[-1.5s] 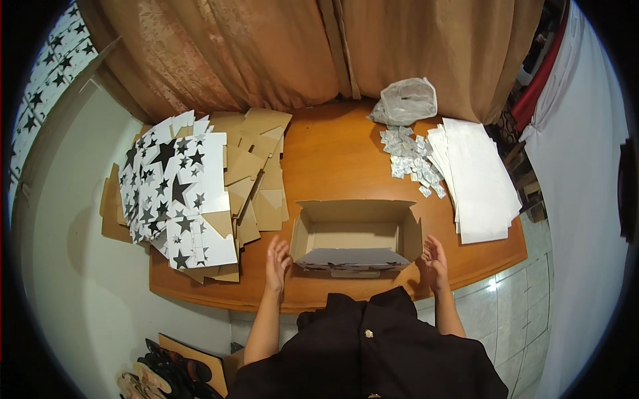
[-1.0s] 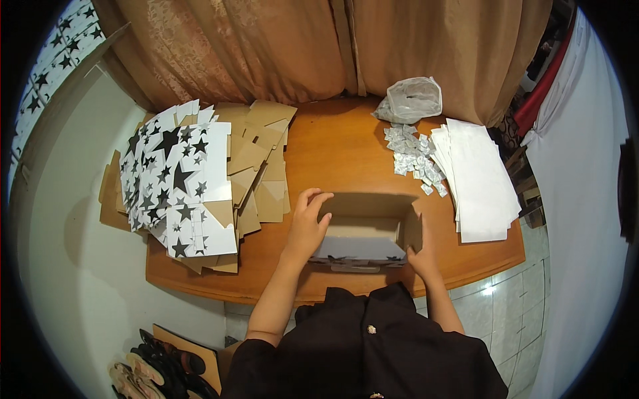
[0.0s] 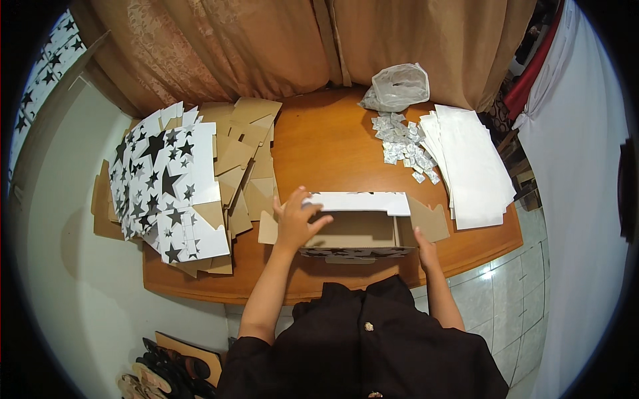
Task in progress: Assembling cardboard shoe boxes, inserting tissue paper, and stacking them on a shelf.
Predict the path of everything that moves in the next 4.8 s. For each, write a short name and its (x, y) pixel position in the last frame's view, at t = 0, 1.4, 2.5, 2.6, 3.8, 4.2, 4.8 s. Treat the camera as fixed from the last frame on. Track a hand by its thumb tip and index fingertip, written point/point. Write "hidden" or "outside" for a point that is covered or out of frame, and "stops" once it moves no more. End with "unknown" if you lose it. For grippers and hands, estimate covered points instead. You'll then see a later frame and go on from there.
star-patterned shoe box: (355, 227) (350, 232) (351, 224) (350, 224) (360, 192) (360, 220) (362, 207)
left hand: (329, 221)/(317, 205) (306, 230)/(276, 208) (332, 256)/(331, 239) (332, 256)/(331, 240) (365, 238)/(374, 237) (401, 274)/(414, 270) (340, 248)/(341, 232)
right hand: (414, 231)/(418, 223) (392, 252)/(399, 219) (378, 252)/(380, 238) (378, 252)/(379, 239) (378, 223)/(371, 218) (421, 232)/(435, 197) (413, 188)/(415, 186)

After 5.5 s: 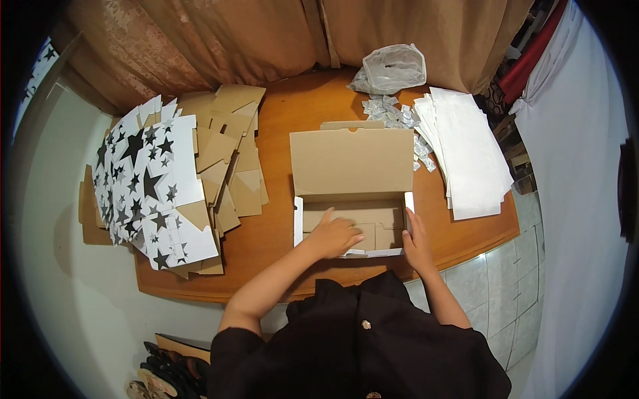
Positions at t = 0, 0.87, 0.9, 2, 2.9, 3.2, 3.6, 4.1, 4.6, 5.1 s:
star-patterned shoe box: (353, 209) (355, 205) (354, 205) (356, 208) (343, 188) stops
white tissue paper sheet: (469, 152) (469, 152) (469, 152) (469, 152) (468, 154) (461, 165) (387, 183) (323, 185) (322, 147) (329, 181)
left hand: (360, 241)/(358, 236) (346, 252)/(341, 224) (346, 253)/(341, 224) (297, 235)/(296, 214) (289, 223)/(275, 206) (324, 211)/(316, 191) (359, 182)/(354, 180) (284, 192)/(285, 193) (357, 217)/(357, 195) (301, 194)/(297, 188)
right hand: (406, 233)/(408, 213) (407, 237)/(408, 216) (406, 237)/(408, 216) (409, 233)/(406, 216) (452, 216)/(461, 205) (451, 206)/(453, 204) (358, 249)/(358, 243) (350, 250)/(354, 222) (353, 180)/(346, 156) (364, 174)/(364, 169)

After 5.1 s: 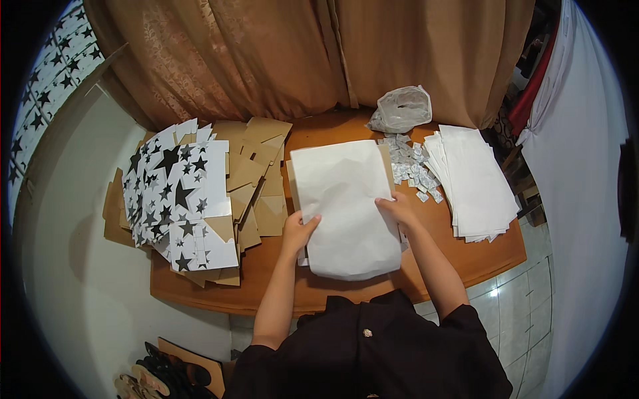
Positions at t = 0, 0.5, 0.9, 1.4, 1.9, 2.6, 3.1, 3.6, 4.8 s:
star-patterned shoe box: (389, 190) (389, 190) (349, 203) (348, 210) (348, 216) (347, 231) stops
white tissue paper sheet: (346, 209) (346, 215) (355, 214) (366, 229) (350, 234) (357, 249) (351, 251) stops
small silica gel packet: (422, 197) (422, 197) (422, 197) (422, 197) (415, 205) (419, 228) hidden hidden (345, 251)
left hand: (320, 217)/(318, 212) (331, 216)/(327, 198) (361, 243)/(366, 223) (361, 241)/(359, 234) (341, 274)/(343, 268) (343, 256)/(339, 257) (343, 246)/(339, 244) (330, 229)/(331, 222) (290, 214)/(299, 210)
right hand: (377, 203)/(378, 199) (386, 215)/(387, 203) (397, 216)/(399, 208) (425, 213)/(427, 209) (416, 215)/(422, 209) (420, 224)/(420, 224) (376, 244)/(368, 244) (373, 257)/(373, 256) (388, 208)/(398, 189)

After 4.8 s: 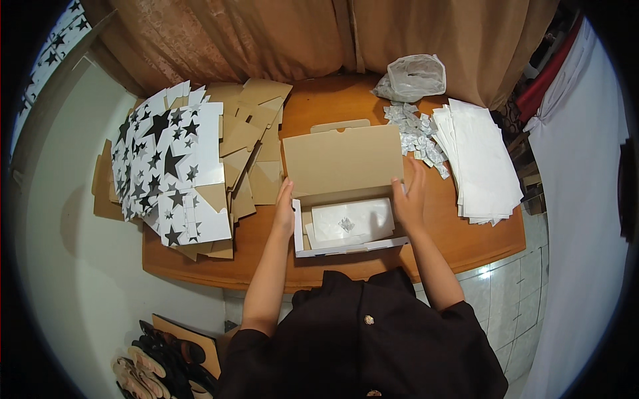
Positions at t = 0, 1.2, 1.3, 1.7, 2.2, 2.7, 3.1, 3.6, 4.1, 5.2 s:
star-patterned shoe box: (347, 199) (358, 214) (356, 212) (355, 210) (357, 211) (356, 209) (361, 198) (360, 199) (360, 199) (358, 194)
left hand: (288, 182)/(296, 178) (343, 251)/(342, 243) (342, 252)/(342, 245) (342, 251)/(342, 245) (334, 246)/(333, 233) (333, 244)/(335, 238) (344, 235)/(351, 227) (349, 237)/(354, 227) (348, 241)/(355, 232) (346, 228)/(346, 220)
right hand: (395, 180)/(406, 161) (370, 253)/(380, 223) (370, 255)/(379, 224) (370, 239)/(377, 221) (375, 242)/(373, 230) (379, 245)/(376, 236) (372, 240)/(370, 229) (368, 240)/(367, 231) (372, 237)/(367, 230) (403, 220)/(404, 209)

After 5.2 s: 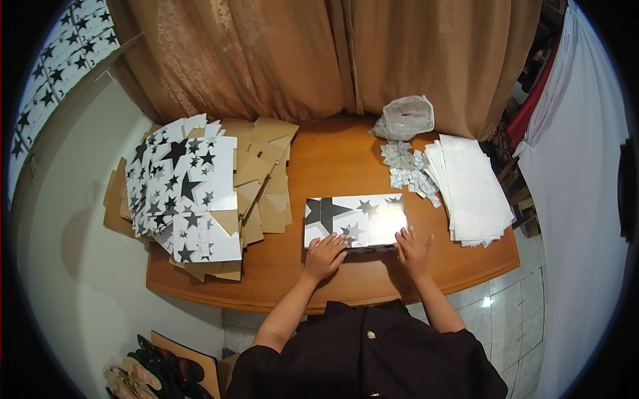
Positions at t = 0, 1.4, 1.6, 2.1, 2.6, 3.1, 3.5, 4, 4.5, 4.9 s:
star-patterned shoe box: (355, 222) (203, 183) (92, 215) hidden hidden hidden hidden hidden hidden hidden
star-patterned shoe box: (207, 198) (207, 198) (207, 198) (207, 198) (207, 198) (207, 198) (207, 198) (207, 198) (212, 197) (227, 190)
left hand: (344, 253)/(344, 246) (233, 315)/(179, 253) (148, 364)/(85, 300) unknown
right hand: (398, 245)/(398, 234) (305, 259)/(304, 192) (180, 293)/(175, 194) unknown

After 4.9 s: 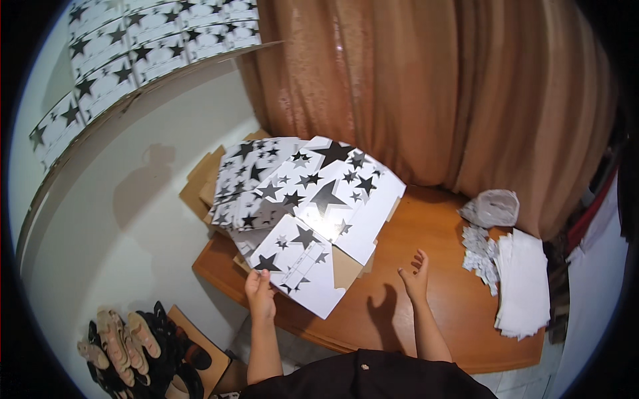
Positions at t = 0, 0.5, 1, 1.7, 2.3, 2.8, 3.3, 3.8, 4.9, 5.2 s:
star-patterned shoe box: (321, 221) (408, 263) (431, 270) (433, 285) (411, 295) (399, 303) (404, 310) (403, 303) (424, 299) (423, 301)
left hand: (263, 269)/(268, 267) (314, 259)/(319, 252) (313, 252)/(323, 243) (366, 249)/(374, 259) (356, 230)/(367, 238) (354, 245)/(360, 250) (357, 261)/(366, 266) (343, 275)/(346, 281) (401, 277)/(409, 269) (380, 309)/(393, 296)
right hand: (399, 271)/(419, 251) (481, 276)/(486, 265) (488, 272)/(493, 269) (498, 272)/(498, 268) (453, 296)/(436, 295) (442, 306)/(429, 306) (453, 312)/(443, 312) (462, 299)/(453, 299) (474, 308)/(472, 283) (474, 310)/(468, 291)

